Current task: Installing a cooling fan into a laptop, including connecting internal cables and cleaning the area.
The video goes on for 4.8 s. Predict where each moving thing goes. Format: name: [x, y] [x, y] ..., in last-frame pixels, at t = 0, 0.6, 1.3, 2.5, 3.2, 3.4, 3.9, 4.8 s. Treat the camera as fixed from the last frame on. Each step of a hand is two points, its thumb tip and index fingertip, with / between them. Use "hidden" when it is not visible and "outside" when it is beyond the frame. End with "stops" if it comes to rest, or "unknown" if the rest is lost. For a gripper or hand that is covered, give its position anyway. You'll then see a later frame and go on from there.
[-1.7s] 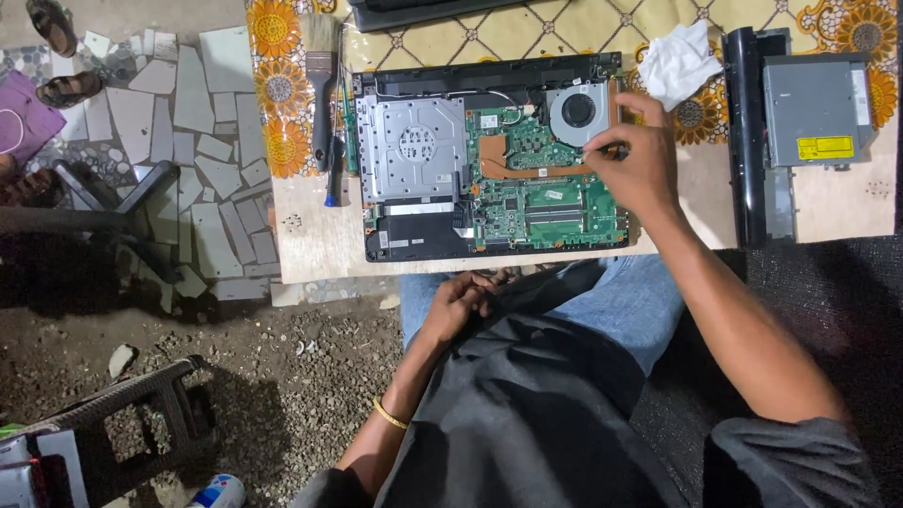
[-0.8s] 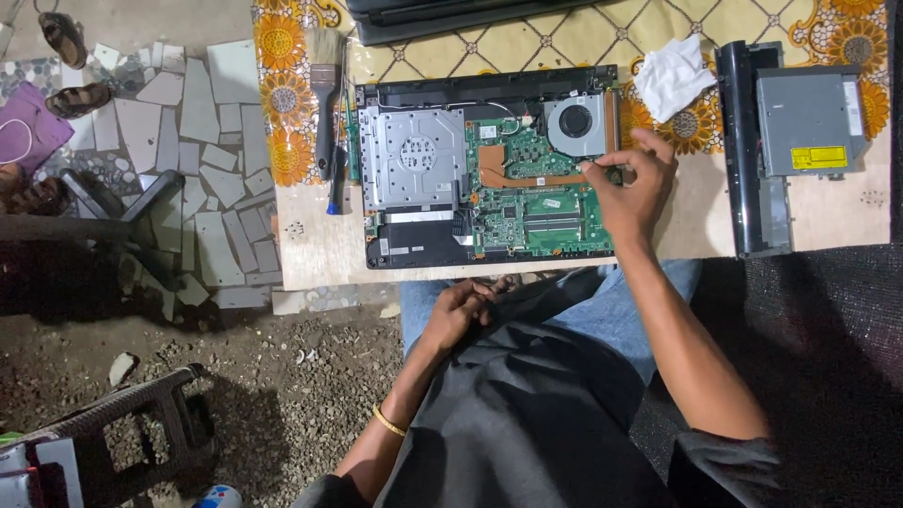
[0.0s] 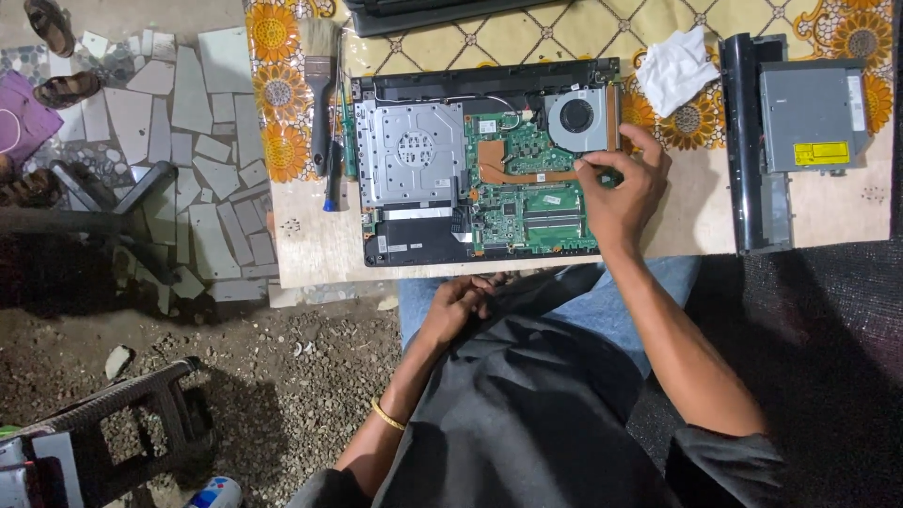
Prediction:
black screwdriver with blue cap: [334, 161] [334, 161] [334, 161] [334, 161] [334, 161] [334, 161] [321, 165] [140, 322]
left hand: [477, 298]/[493, 292] [477, 298]/[494, 292] [539, 264]/[554, 224] [521, 390]/[560, 371] [482, 396]/[504, 389] [401, 278]/[411, 273] [319, 178]/[302, 173] [40, 365]/[75, 297]
right hand: [577, 162]/[585, 166] [576, 159]/[582, 162] [584, 180]/[575, 153] [662, 216]/[661, 198] [644, 194]/[649, 188] [674, 191]/[675, 187] [673, 217]/[683, 218] [637, 217]/[631, 204]

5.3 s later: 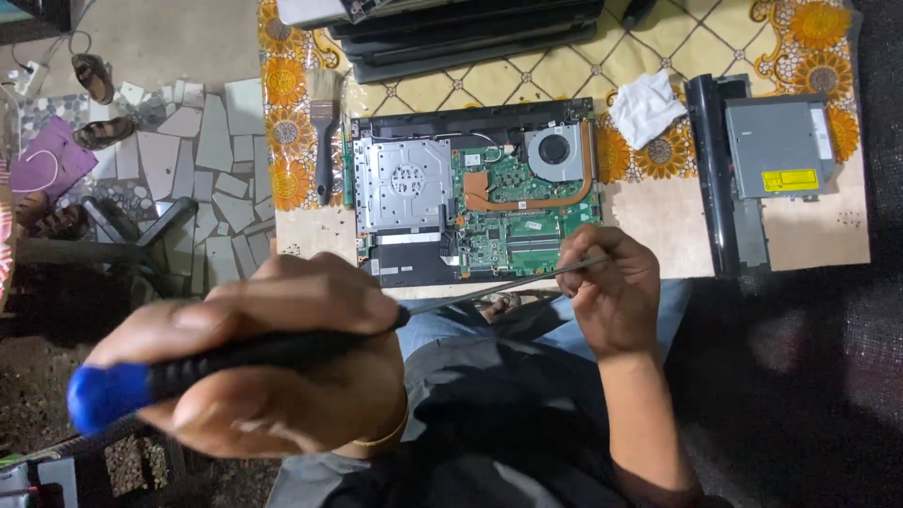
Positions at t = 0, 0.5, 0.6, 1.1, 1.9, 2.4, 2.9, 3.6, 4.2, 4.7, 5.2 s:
black screwdriver with blue cap: [332, 336] [351, 264] [349, 254] [375, 218] [402, 247] [471, 251] [474, 222] [537, 131] [562, 121] [627, 92] [622, 93]
left hand: [199, 423]/[191, 320] [271, 313]/[263, 242] [275, 304]/[267, 238] [302, 276]/[296, 220] [397, 319]/[377, 267] [482, 256]/[476, 240] [492, 216]/[498, 202] [552, 141]/[556, 135] [579, 130]/[579, 123] [629, 127]/[632, 90] [623, 124]/[631, 97]
right hand: [586, 256]/[581, 246] [597, 253]/[584, 246] [598, 250]/[585, 244] [598, 243]/[586, 240] [608, 232]/[592, 229] [585, 197]/[572, 195] [562, 189]/[547, 181] [576, 169]/[591, 153] [576, 167]/[583, 152] [616, 87]/[645, 66] [623, 112]/[633, 70]

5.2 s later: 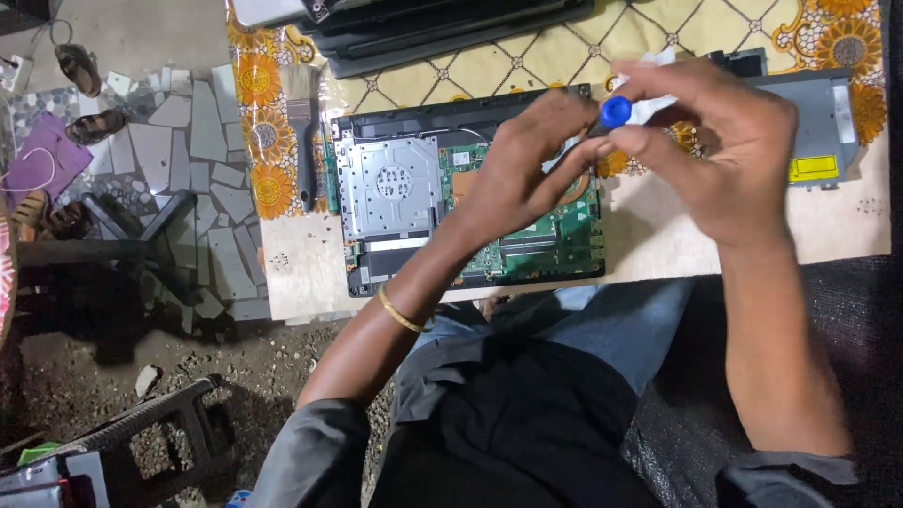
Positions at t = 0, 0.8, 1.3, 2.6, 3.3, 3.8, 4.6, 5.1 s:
black screwdriver with blue cap: [598, 127] [606, 132] [598, 132] [601, 129] [598, 132] [609, 139] [330, 222] [348, 267]
left hand: [605, 154]/[614, 122] [603, 164]/[599, 112] [598, 164]/[611, 142] [592, 155]/[600, 132] [590, 156]/[612, 116] [607, 164]/[601, 123] [315, 213]/[326, 202] [324, 284]/[328, 268]
right hand: [605, 140]/[614, 92] [578, 145]/[617, 122] [598, 146]/[603, 106] [602, 143]/[614, 102] [596, 146]/[604, 118] [588, 141]/[605, 127] [532, 364]/[540, 349] [531, 483]/[500, 481]

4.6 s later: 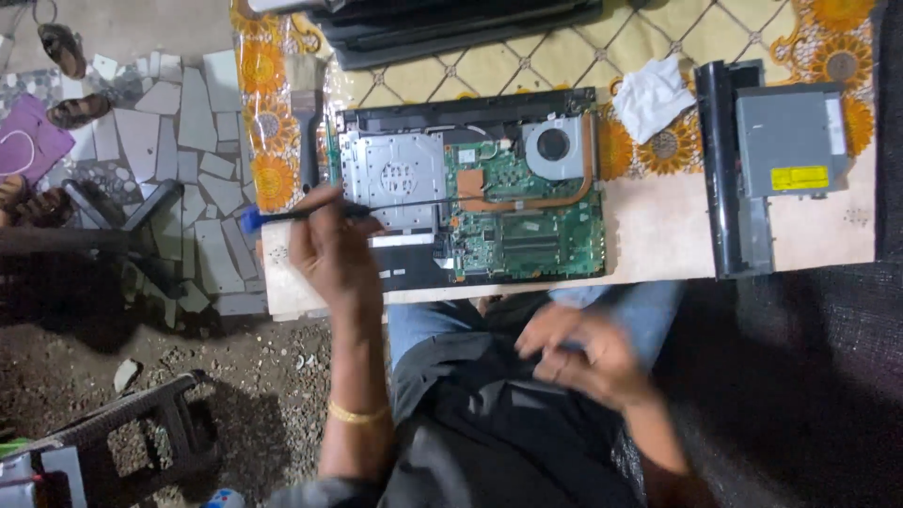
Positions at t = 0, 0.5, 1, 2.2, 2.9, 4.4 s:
black screwdriver with blue cap: [339, 212] [349, 259] [341, 269] [361, 262] [254, 314] [329, 304]
left hand: [325, 201]/[335, 191] [325, 276]/[329, 260] [312, 279]/[322, 265] [324, 264]/[339, 259] [225, 332]/[233, 319] [288, 322]/[308, 303]
right hand: [537, 359]/[545, 345] [527, 479]/[497, 478] [527, 484]/[509, 489] outside [502, 296]/[489, 322] [476, 225]/[469, 220]

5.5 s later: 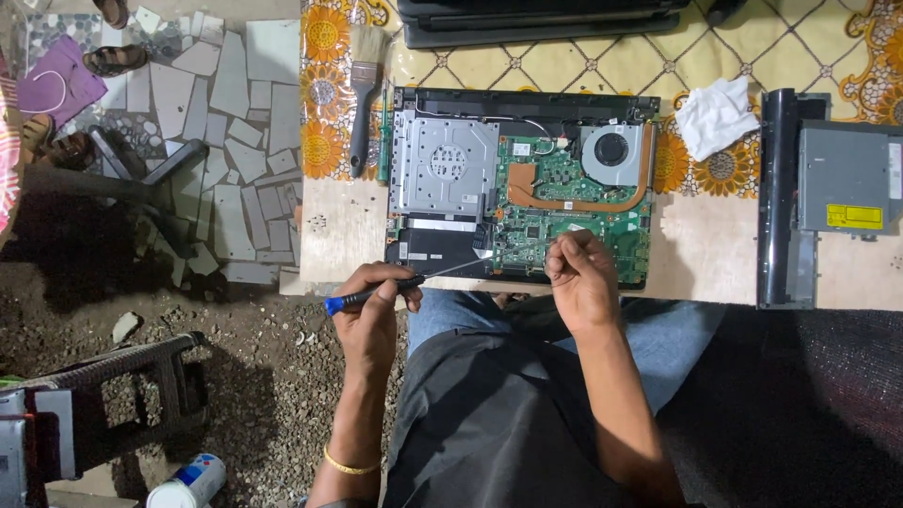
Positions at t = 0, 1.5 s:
black screwdriver with blue cap: [409, 284] [440, 301]
left hand: [389, 285]/[408, 273] [440, 310]/[454, 298]
right hand: [569, 240]/[565, 237] [599, 231]/[590, 230]

